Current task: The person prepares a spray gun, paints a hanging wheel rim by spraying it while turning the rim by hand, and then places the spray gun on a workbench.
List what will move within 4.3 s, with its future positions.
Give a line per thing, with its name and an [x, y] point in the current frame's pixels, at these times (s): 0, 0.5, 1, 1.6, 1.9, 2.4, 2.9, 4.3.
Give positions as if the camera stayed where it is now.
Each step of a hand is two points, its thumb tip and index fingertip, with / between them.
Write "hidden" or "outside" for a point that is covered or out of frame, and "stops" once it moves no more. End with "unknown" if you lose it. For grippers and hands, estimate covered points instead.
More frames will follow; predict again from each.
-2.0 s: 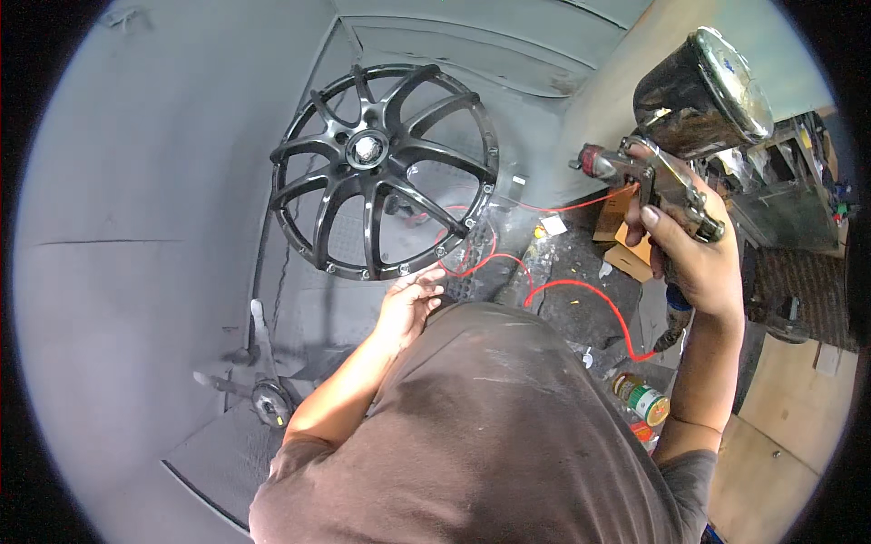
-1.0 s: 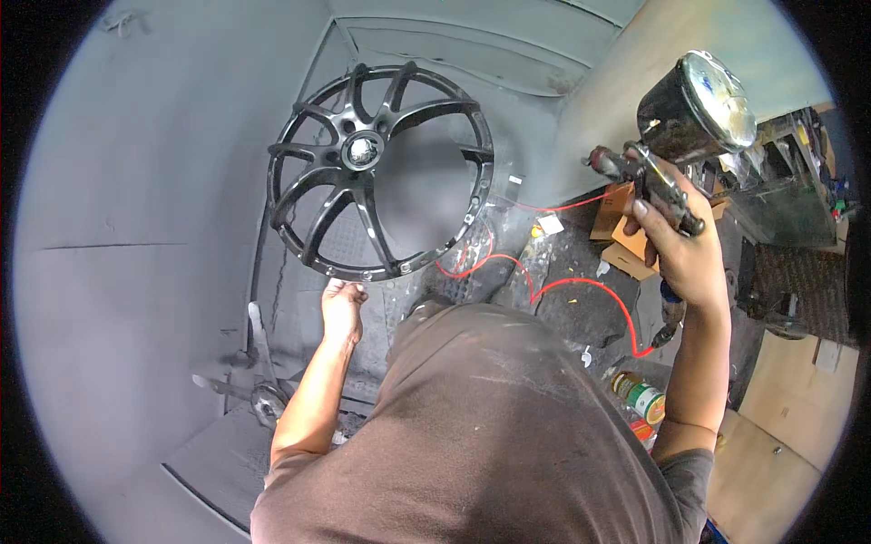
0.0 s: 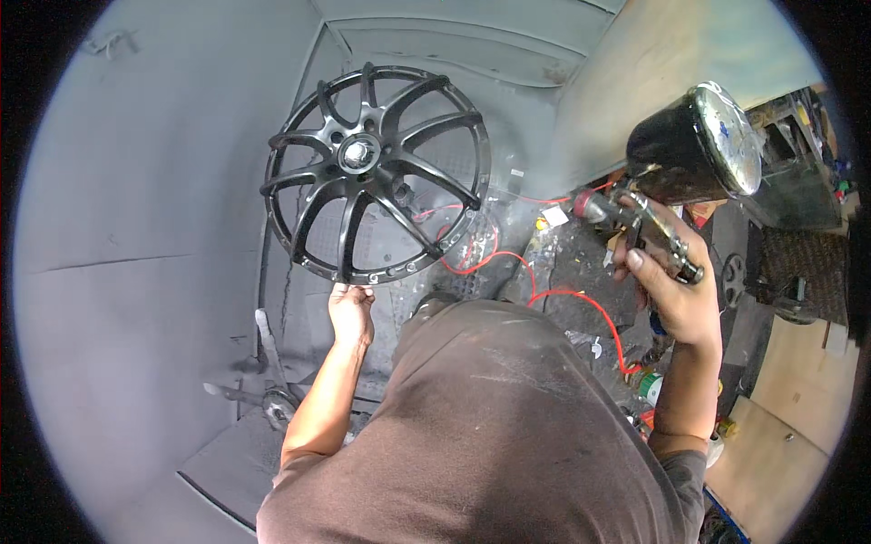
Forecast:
black spoked wheel rim: [374, 171] [379, 173] [381, 176] [383, 185] stops
metal spray gun with paint cup: [651, 201] [652, 200] [638, 241] [669, 242] [636, 265] [651, 266] [652, 270] [644, 268]
left hand: [364, 293]/[360, 276] [398, 299]/[398, 278] [356, 291]/[350, 274] [400, 301]/[399, 288] [379, 305]/[378, 292] [324, 292]/[316, 274] [395, 307]/[393, 293] [382, 300]/[378, 287]
right hand: [628, 259]/[623, 204] [626, 246]/[630, 201] [621, 300]/[613, 245] [642, 280]/[650, 234] [609, 321]/[604, 260] [620, 310]/[630, 261] [623, 309]/[634, 256] [614, 313]/[621, 257]

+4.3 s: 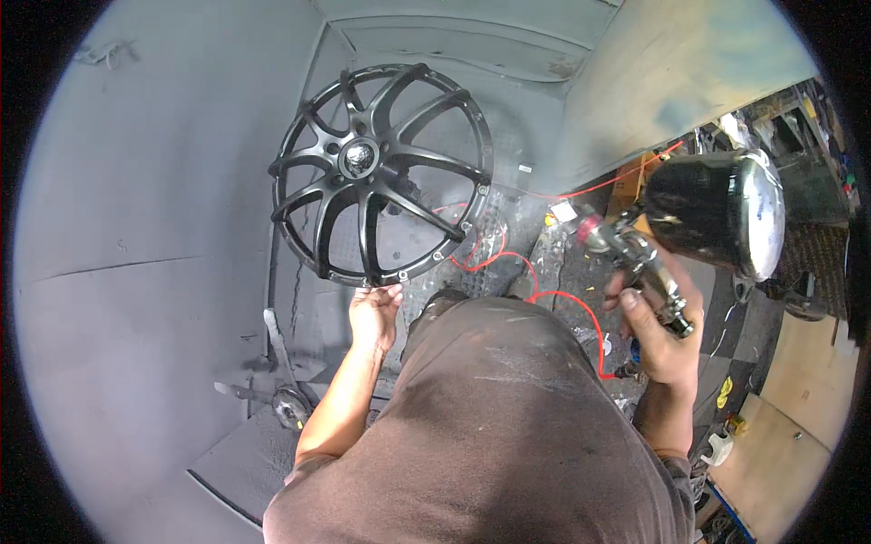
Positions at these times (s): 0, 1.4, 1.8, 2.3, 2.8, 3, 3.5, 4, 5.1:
metal spray gun with paint cup: [653, 249] [655, 264] [661, 226] [633, 213] [536, 314] [530, 288] [464, 312] [524, 319] [574, 293]
left hand: [385, 292]/[381, 279] [355, 292]/[353, 275] [358, 283]/[357, 277] [442, 345]/[439, 346] [415, 327]/[416, 325] [385, 299]/[381, 284] [389, 296]/[375, 265] [412, 294]/[396, 262] [400, 296]/[380, 267]
right hand: [623, 297]/[629, 238] [635, 320]/[629, 259] [643, 279]/[631, 225] [630, 270]/[609, 215] [526, 374]/[505, 324] [517, 351]/[512, 290] [462, 374]/[444, 318] [513, 379]/[499, 326] [557, 356]/[556, 306]

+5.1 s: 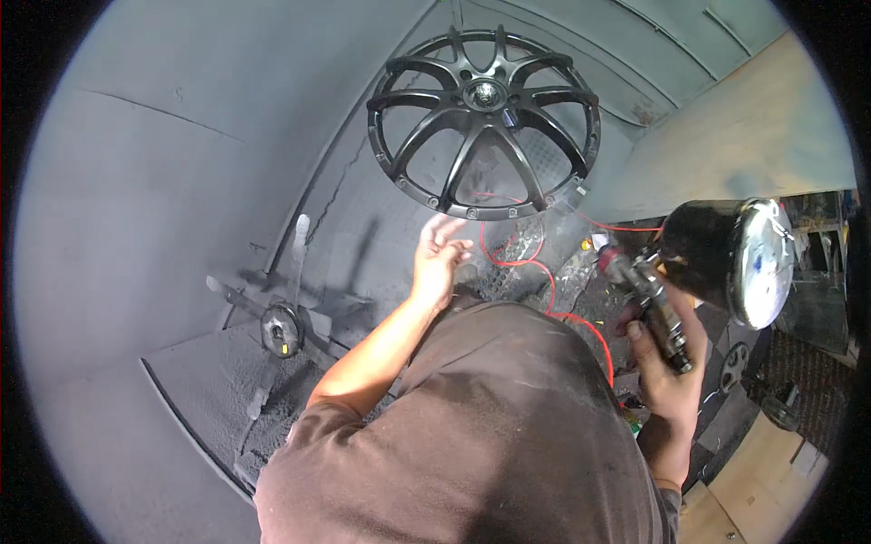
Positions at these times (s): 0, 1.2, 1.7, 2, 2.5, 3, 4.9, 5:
metal spray gun with paint cup: [660, 279] [650, 283] [658, 293] [639, 297] [660, 283] [617, 312] [674, 278] [668, 277]
left hand: [462, 248]/[451, 215] [465, 245]/[457, 214] [470, 259]/[465, 219] [480, 255]/[473, 221] [465, 254]/[457, 219] [484, 263]/[479, 219] [471, 254]/[457, 211] [486, 257]/[459, 212]
right hand: [630, 332]/[642, 286] [622, 339]/[629, 280] [624, 341]/[633, 295] [620, 347]/[623, 296] [625, 338]/[636, 289] [595, 362]/[590, 311] [643, 326]/[654, 280] [648, 320]/[660, 275]

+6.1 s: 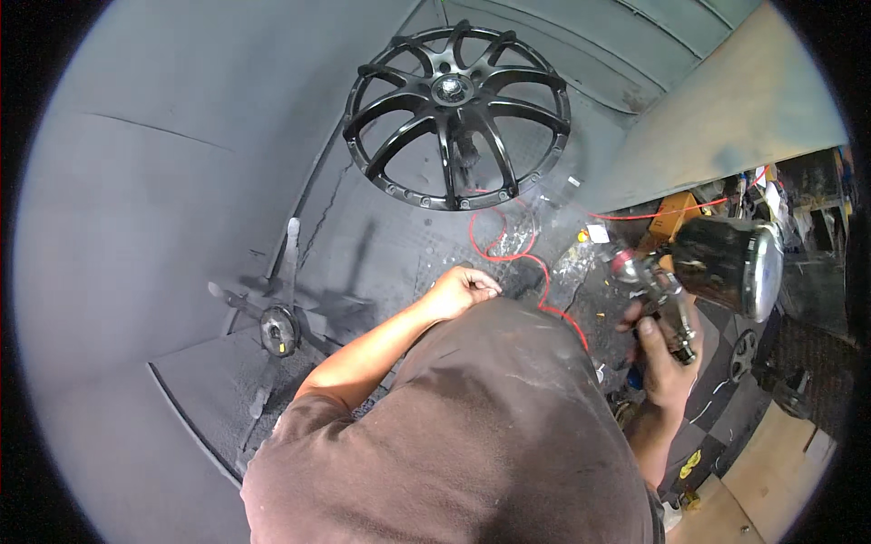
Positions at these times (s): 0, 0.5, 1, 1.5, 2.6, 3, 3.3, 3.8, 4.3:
black spoked wheel rim: [456, 113] [456, 113] [456, 113] [451, 107] [434, 110] [434, 114] [429, 120] [434, 115] [437, 118]
metal spray gun with paint cup: [670, 283] [622, 300] [670, 70] outside outside outside outside outside outside
left hand: [496, 292]/[499, 294] [459, 263]/[453, 268] [468, 285]/[464, 289] [337, 147]/[369, 152] [408, 234]/[414, 219] [386, 226]/[386, 207] [358, 219]/[360, 195] [408, 245]/[405, 223] [414, 246]/[412, 225]
right hand: [643, 323]/[654, 273] [607, 345]/[594, 297] [671, 123]/[642, 68] outside outside outside outside outside [401, 28]/[393, 1]

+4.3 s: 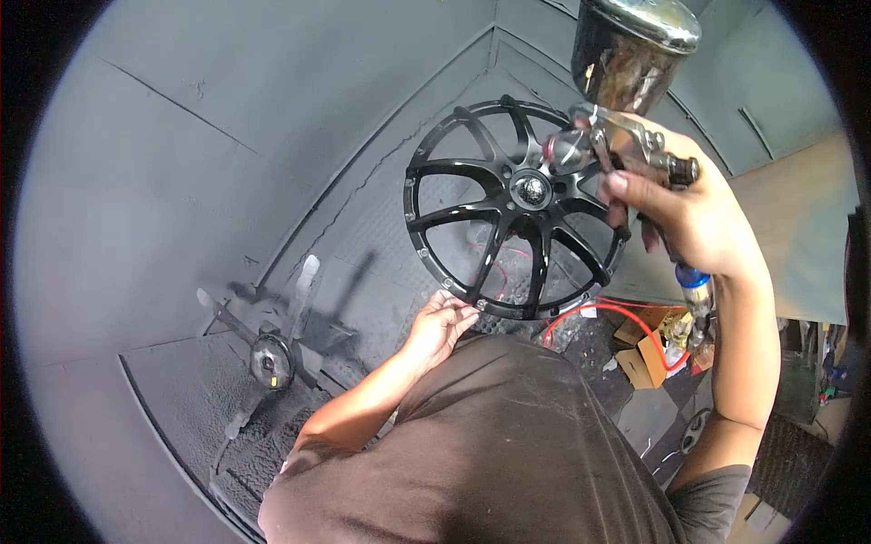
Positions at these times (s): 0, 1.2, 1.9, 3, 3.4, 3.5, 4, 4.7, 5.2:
black spoked wheel rim: [519, 205] [514, 201] [517, 204] [508, 198] [503, 197] [504, 198] [500, 197] [498, 190] [496, 188]
metal spray gun with paint cup: [622, 136] [617, 115] [623, 114] [598, 123] [579, 113] [585, 107] [579, 115] [575, 99] [568, 118]
left hand: [460, 318]/[461, 297] [456, 316]/[461, 299] [430, 294]/[433, 266] [431, 292]/[431, 267] [448, 309]/[454, 286] [447, 317]/[458, 303] [425, 286]/[423, 263] [452, 310]/[462, 297] [432, 286]/[429, 265]
right hand: [613, 181]/[592, 127] [606, 151]/[590, 120] [608, 150]/[592, 108] [582, 175]/[566, 126] [568, 150]/[554, 113] [572, 147]/[560, 111] [569, 168]/[554, 121] [561, 134]/[555, 97] [559, 162]/[539, 118]

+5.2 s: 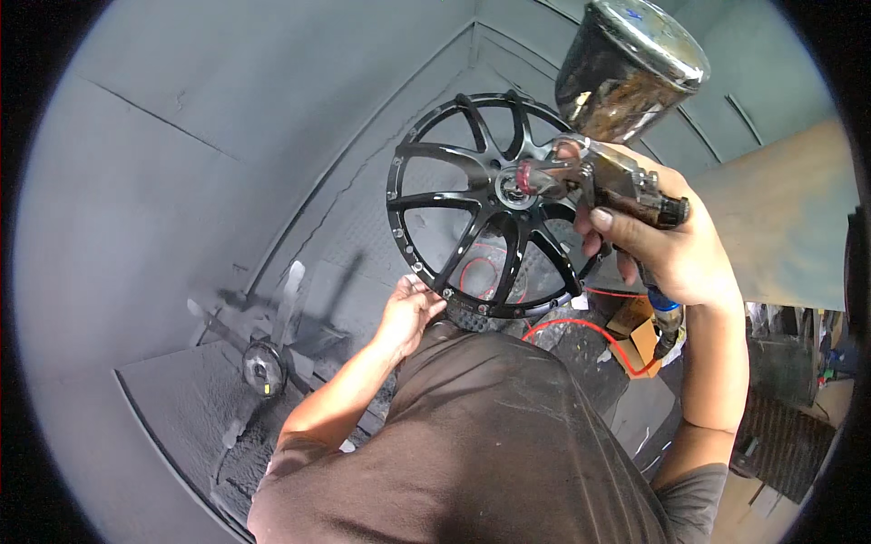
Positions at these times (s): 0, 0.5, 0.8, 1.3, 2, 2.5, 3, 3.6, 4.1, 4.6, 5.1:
metal spray gun with paint cup: [608, 160] [631, 138] [619, 155] [632, 147] [717, 262] [676, 405] [687, 390] [702, 385] [699, 386] [677, 403] [678, 400]
left hand: [430, 304]/[427, 281] [457, 350]/[472, 338] [411, 286]/[413, 260] [427, 302]/[429, 278] [455, 320]/[466, 299] [475, 332]/[481, 302] [441, 305]/[444, 293] [437, 297]/[443, 284] [443, 305]/[449, 280] [405, 283]/[437, 290] [384, 262]/[418, 276]
right hand: [595, 217]/[571, 153] [616, 183]/[607, 128] [604, 206]/[586, 148] [617, 194]/[608, 134] [690, 283]/[701, 252] [659, 433]/[660, 399] [672, 412]/[677, 381] [683, 402]/[692, 376] [681, 405]/[690, 379] [659, 431]/[664, 400] [663, 426]/[667, 397]

